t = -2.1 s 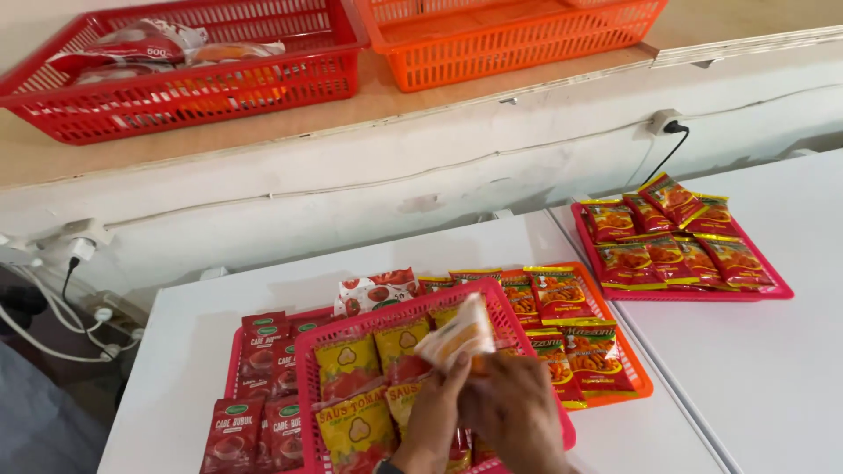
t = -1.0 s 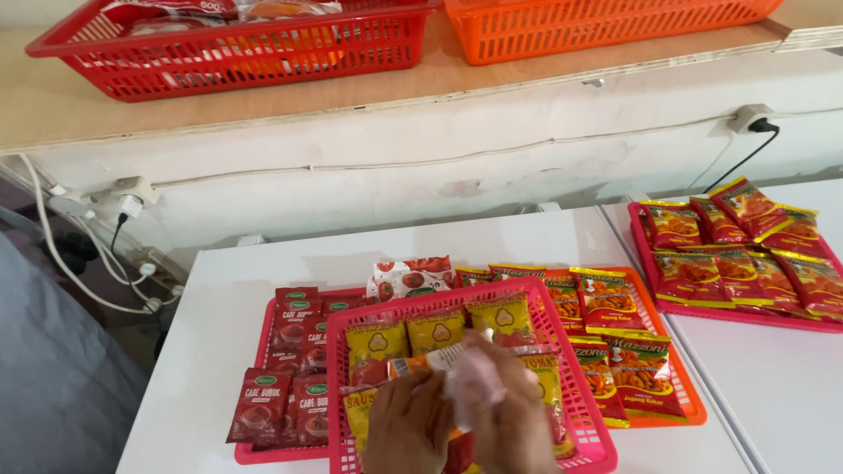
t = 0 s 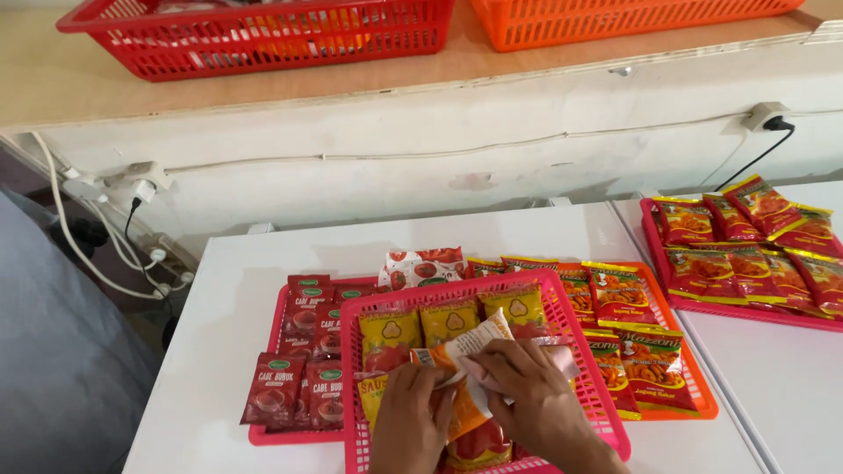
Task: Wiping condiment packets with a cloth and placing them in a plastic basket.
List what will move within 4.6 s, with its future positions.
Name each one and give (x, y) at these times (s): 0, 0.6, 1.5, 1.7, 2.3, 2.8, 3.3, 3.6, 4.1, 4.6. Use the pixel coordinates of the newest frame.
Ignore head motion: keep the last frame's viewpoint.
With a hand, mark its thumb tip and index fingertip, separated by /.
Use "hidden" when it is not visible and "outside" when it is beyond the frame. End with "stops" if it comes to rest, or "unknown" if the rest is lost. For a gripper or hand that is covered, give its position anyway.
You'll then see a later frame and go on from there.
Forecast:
white and orange sauce packet: (461, 371) (461, 368) (458, 375) (449, 370) (439, 368) (431, 362) (435, 371) (429, 360) (435, 356) (441, 361)
pale pink cloth: (527, 362) (500, 359) (513, 374) (506, 360) (458, 362) (422, 393) (506, 363) (480, 379) stops
left hand: (450, 394)/(443, 377) (443, 390)/(435, 386) (417, 388)/(425, 389) (405, 379)/(413, 386) (404, 379)/(406, 385) (399, 388)/(399, 395) (404, 385)/(376, 376) (437, 393)/(432, 393) (448, 386)/(449, 392) (426, 369)/(423, 366)
right hand: (492, 393)/(470, 356) (480, 374)/(506, 330) (510, 381)/(509, 352) (501, 369)/(501, 346) (469, 372)/(455, 348) (434, 390)/(425, 372) (516, 324)/(496, 311) (497, 342)/(495, 334) (486, 343)/(487, 323) (477, 350)/(470, 336)

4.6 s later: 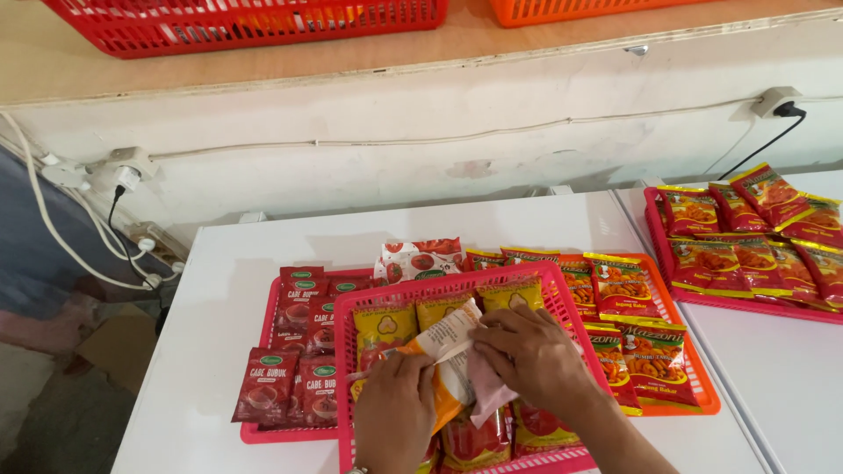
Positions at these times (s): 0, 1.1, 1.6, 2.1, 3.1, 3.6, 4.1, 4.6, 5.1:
white and orange sauce packet: (445, 361) (447, 367) (427, 357) (454, 353) (441, 374) (429, 385) (445, 396) (453, 411) (400, 371)
pale pink cloth: (489, 384) (511, 385) (457, 353) (521, 321) (436, 335) (430, 346) (473, 326) (441, 328) (417, 377)
left hand: (429, 370)/(426, 365) (418, 363)/(398, 350) (433, 412)/(423, 361) (450, 368)/(440, 351) (418, 368)/(427, 361) (376, 382)/(408, 368) (406, 376)/(438, 360) (454, 403)/(453, 381) (396, 354)/(421, 352)
right hand: (483, 350)/(476, 335) (484, 326)/(482, 308) (454, 367)/(460, 315) (531, 315)/(526, 295) (463, 347)/(461, 312) (444, 388)/(429, 352) (463, 368)/(457, 333) (477, 329)/(466, 311) (432, 424)/(417, 399)

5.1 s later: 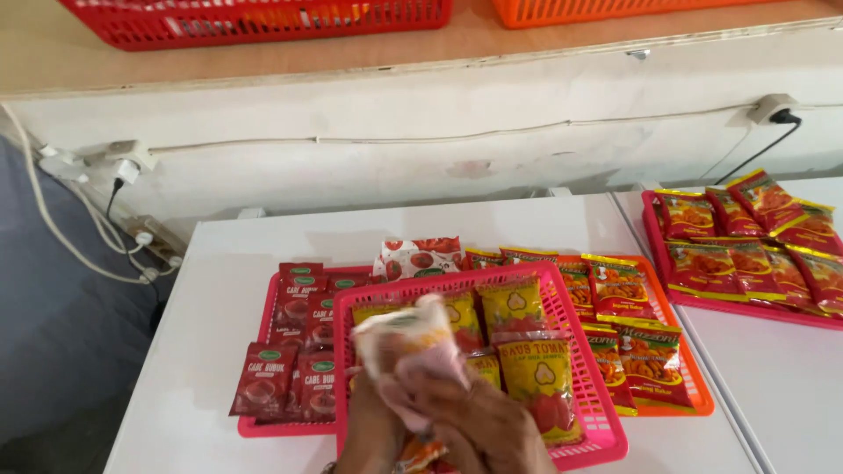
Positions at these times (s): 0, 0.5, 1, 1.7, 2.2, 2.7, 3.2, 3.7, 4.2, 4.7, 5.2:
white and orange sauce packet: (406, 369) (459, 418) (395, 356) (393, 160) outside outside outside outside outside outside outside
pale pink cloth: (424, 375) (461, 324) (429, 438) (491, 209) outside outside outside outside outside outside (395, 118)
left hand: (402, 353)/(426, 350) (451, 386)/(445, 365) (339, 346)/(393, 331) (366, 158)/(364, 135) outside (286, 22)/outside (277, 12)/outside (279, 17)/outside (278, 14)/outside (272, 7)/outside (297, 120)/(295, 125)
right hand: (438, 422)/(424, 397) (470, 318)/(464, 297) (469, 428)/(463, 404) (460, 151)/(454, 161) outside outside outside outside outside outside (369, 116)/(400, 115)

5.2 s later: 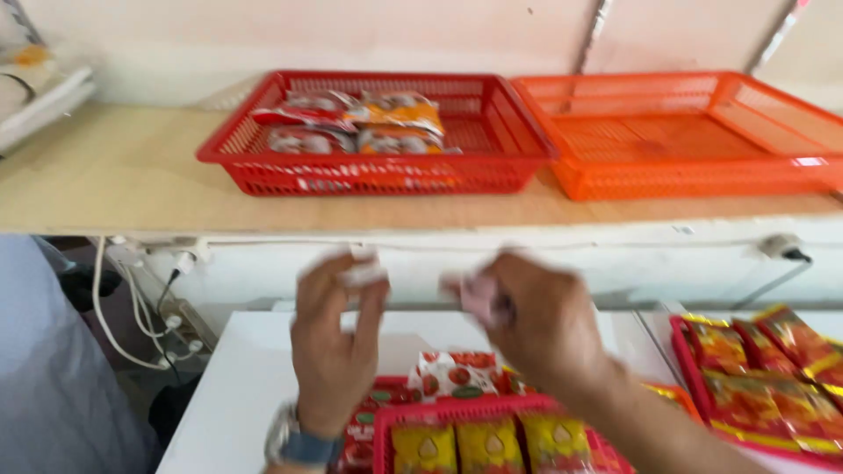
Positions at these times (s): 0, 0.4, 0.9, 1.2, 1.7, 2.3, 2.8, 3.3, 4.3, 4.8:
pale pink cloth: (479, 299) outside outside outside outside outside outside hidden hidden outside
left hand: (381, 286)/(375, 286) outside outside outside outside outside outside outside outside outside
right hand: (456, 296)/(483, 296) outside outside outside outside/(583, 448) outside outside outside outside outside

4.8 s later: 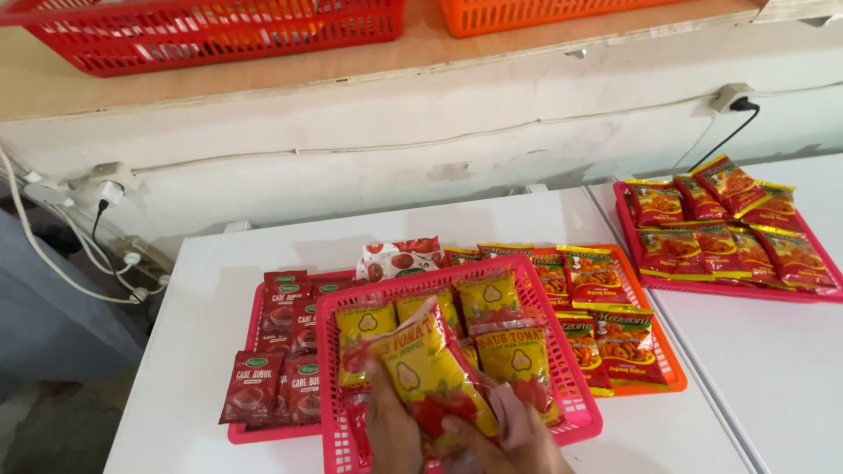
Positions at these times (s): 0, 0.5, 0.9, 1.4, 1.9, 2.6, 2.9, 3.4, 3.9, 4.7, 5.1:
pale pink cloth: (511, 413) (513, 390) (502, 388) (504, 392) (503, 397) (478, 401) (484, 409) hidden hidden hidden (512, 433)
yellow and red tomato sauce packet: (431, 379) (457, 387) (457, 379) (461, 390) (459, 396) (454, 395) (461, 386) (457, 392) (463, 401) (469, 401) (466, 390)
left hand: (365, 364)/(407, 347) (435, 398)/(433, 370) (444, 376)/(437, 375) (442, 393)/(438, 379) (425, 392)/(430, 386) (420, 408)/(427, 390) (416, 399)/(415, 393) (409, 397)/(402, 393) (446, 413)/(444, 385) (450, 436)/(436, 420) (450, 441)/(431, 376)
right hand: (454, 424)/(459, 359) (525, 411)/(506, 396) (489, 401)/(480, 368) (500, 384)/(492, 360) (497, 393)/(502, 361) (478, 405)/(475, 394) (443, 412)/(431, 400) (523, 398)/(518, 389) (495, 410)/(491, 387) (495, 426)/(517, 419) (492, 431)/(511, 366)

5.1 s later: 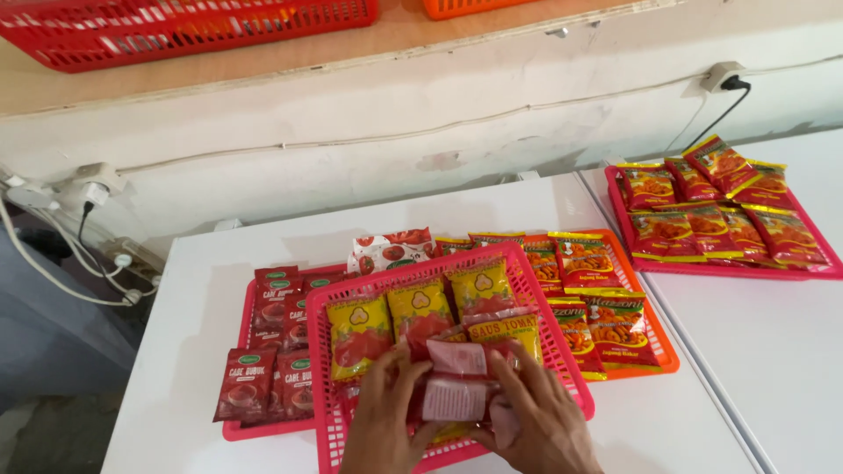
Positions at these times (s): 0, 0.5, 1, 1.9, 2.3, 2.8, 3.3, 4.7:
pale pink cloth: (503, 421) (490, 415) (475, 408) (468, 258) (384, 12) outside (374, 15) outside
yellow and red tomato sauce packet: (456, 381) (419, 393) (430, 411) (372, 241) outside outside outside outside
left hand: (443, 432)/(422, 368) (397, 364)/(410, 349) (417, 377)/(421, 367) (369, 265)/(342, 210) (381, 301)/(378, 280) unknown
right hand: (484, 421)/(500, 355) (455, 420)/(447, 414) (455, 319)/(443, 311) (422, 235)/(398, 241) outside outside outside outside

